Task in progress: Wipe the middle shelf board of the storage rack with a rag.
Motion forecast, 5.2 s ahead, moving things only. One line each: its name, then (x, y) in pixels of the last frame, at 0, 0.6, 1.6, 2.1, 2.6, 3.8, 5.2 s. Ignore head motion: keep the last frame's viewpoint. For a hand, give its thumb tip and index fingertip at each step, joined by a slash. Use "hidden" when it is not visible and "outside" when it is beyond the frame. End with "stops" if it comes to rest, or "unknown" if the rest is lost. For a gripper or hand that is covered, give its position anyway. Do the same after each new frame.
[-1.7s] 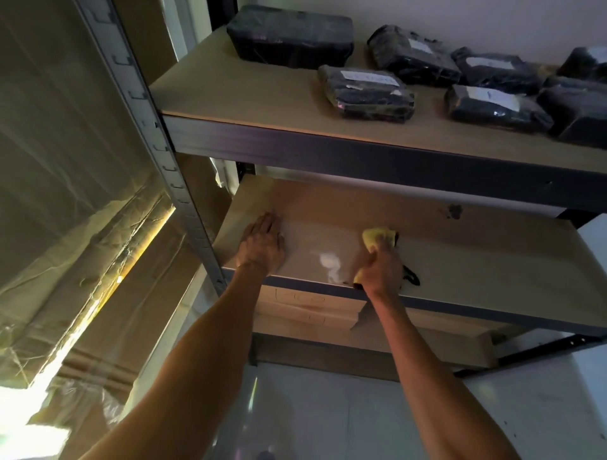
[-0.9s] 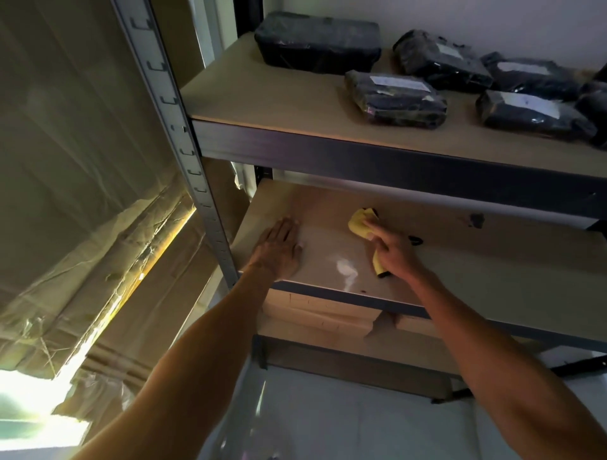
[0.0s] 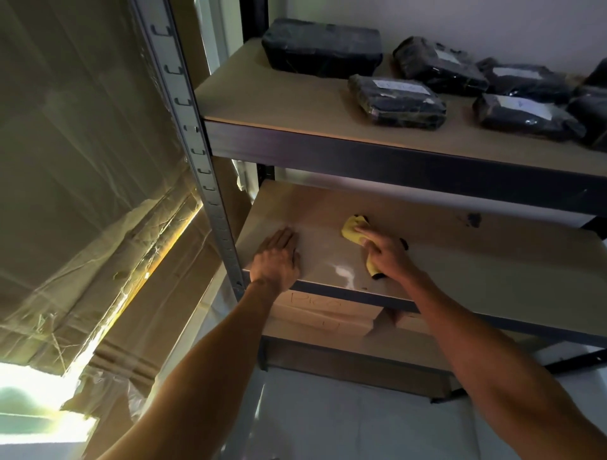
yellow rag with black trim: (360, 237) (357, 250) (338, 281) (312, 284) (286, 259) (273, 205) (297, 290)
left hand: (297, 248)/(295, 230) (291, 256)/(288, 241) (292, 255)/(290, 239) (267, 276)/(265, 256) (235, 216)/(223, 216) (231, 218)/(228, 217) (233, 219)/(232, 223)
right hand: (366, 240)/(357, 226) (366, 252)/(354, 237) (350, 293)/(334, 272) (328, 289)/(310, 271) (301, 268)/(283, 250) (284, 220)/(266, 204) (311, 296)/(291, 284)

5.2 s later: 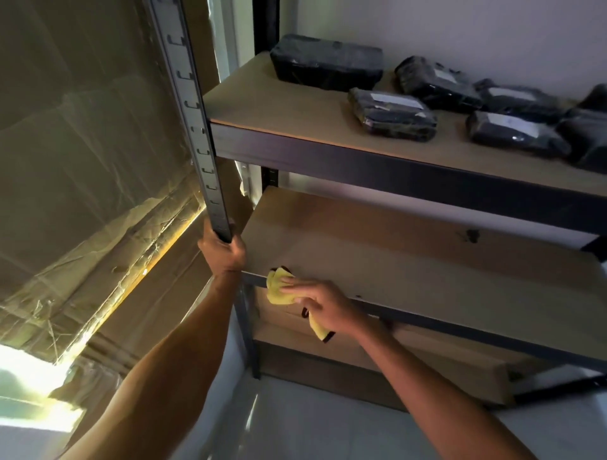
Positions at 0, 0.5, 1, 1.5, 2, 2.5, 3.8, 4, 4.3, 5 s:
yellow rag with black trim: (287, 292) (317, 281) (386, 268) (417, 267) (441, 266) (438, 241) (378, 205) (322, 234) (366, 225) (440, 268)
left hand: (229, 219)/(228, 223) (232, 222)/(231, 227) (229, 223)/(228, 229) (225, 221)/(225, 232) (225, 220)/(226, 234) (225, 221)/(226, 235) (226, 224)/(228, 232) (227, 225)/(229, 231) (226, 223)/(229, 231) (341, 270)/(337, 243)
right hand: (301, 299)/(281, 286) (332, 291)/(316, 271) (398, 288)/(385, 262) (421, 284)/(412, 261) (435, 287)/(431, 263) (428, 258)/(429, 241) (377, 221)/(369, 204) (330, 250)/(314, 232) (373, 242)/(360, 224) (444, 290)/(434, 265)

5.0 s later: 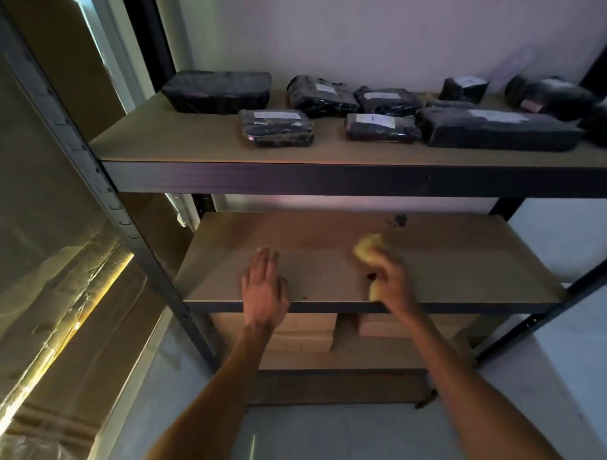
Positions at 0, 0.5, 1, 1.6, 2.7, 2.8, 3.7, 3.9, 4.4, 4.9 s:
yellow rag with black trim: (371, 254) (424, 262) (408, 248) (350, 247) (195, 322) (188, 322) (278, 310) (313, 326) (305, 328) (307, 317)
left hand: (281, 276)/(274, 251) (310, 273)/(299, 259) (310, 272)/(297, 257) (308, 272)/(294, 260) (215, 331)/(203, 330) (208, 331)/(186, 327) (303, 294)/(282, 285) (354, 309)/(329, 306) (319, 309)/(307, 309) (323, 305)/(297, 313)
right hand: (379, 273)/(365, 253) (424, 282)/(413, 262) (417, 270)/(398, 248) (362, 259)/(346, 245) (375, 269)/(374, 254) (376, 271)/(375, 256) stops

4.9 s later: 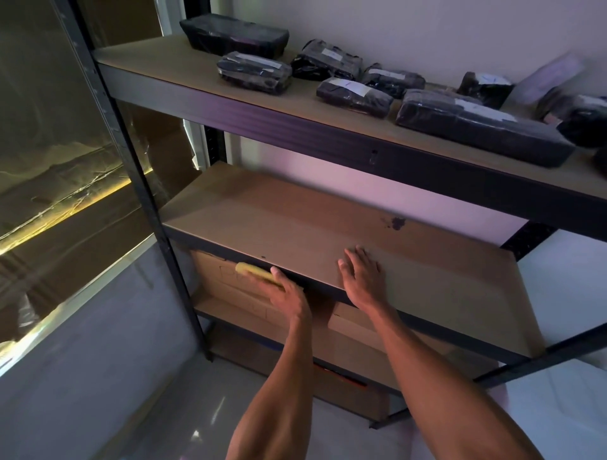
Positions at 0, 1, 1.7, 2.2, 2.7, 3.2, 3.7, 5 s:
yellow rag with black trim: (256, 273) (249, 267) (353, 320) (353, 320) (352, 320) (343, 289) (375, 297) (451, 335)
left hand: (274, 268)/(249, 267) (271, 261)/(257, 247) (338, 291)/(342, 274) unknown
right hand: (343, 260)/(348, 249) (347, 257)/(348, 249) (406, 260)/(398, 251) unknown

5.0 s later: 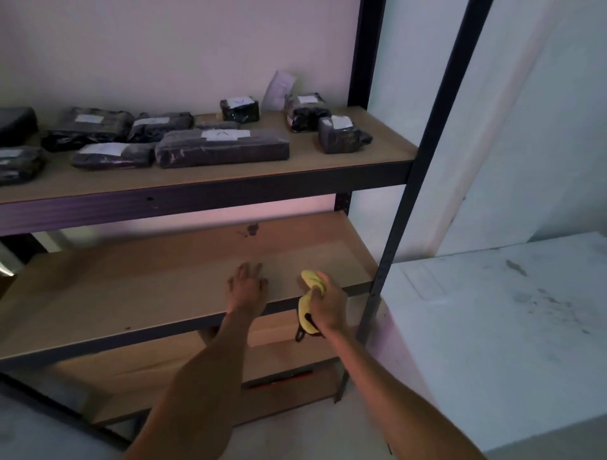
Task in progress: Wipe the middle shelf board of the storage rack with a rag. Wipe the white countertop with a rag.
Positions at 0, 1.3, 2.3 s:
yellow rag with black trim: (309, 300) (465, 255) (421, 274)
left hand: (262, 277)/(258, 263) (434, 268)/(425, 254) (408, 285)/(396, 274)
right hand: (318, 287)/(315, 272) (470, 252)/(463, 244) (420, 282)/(415, 275)

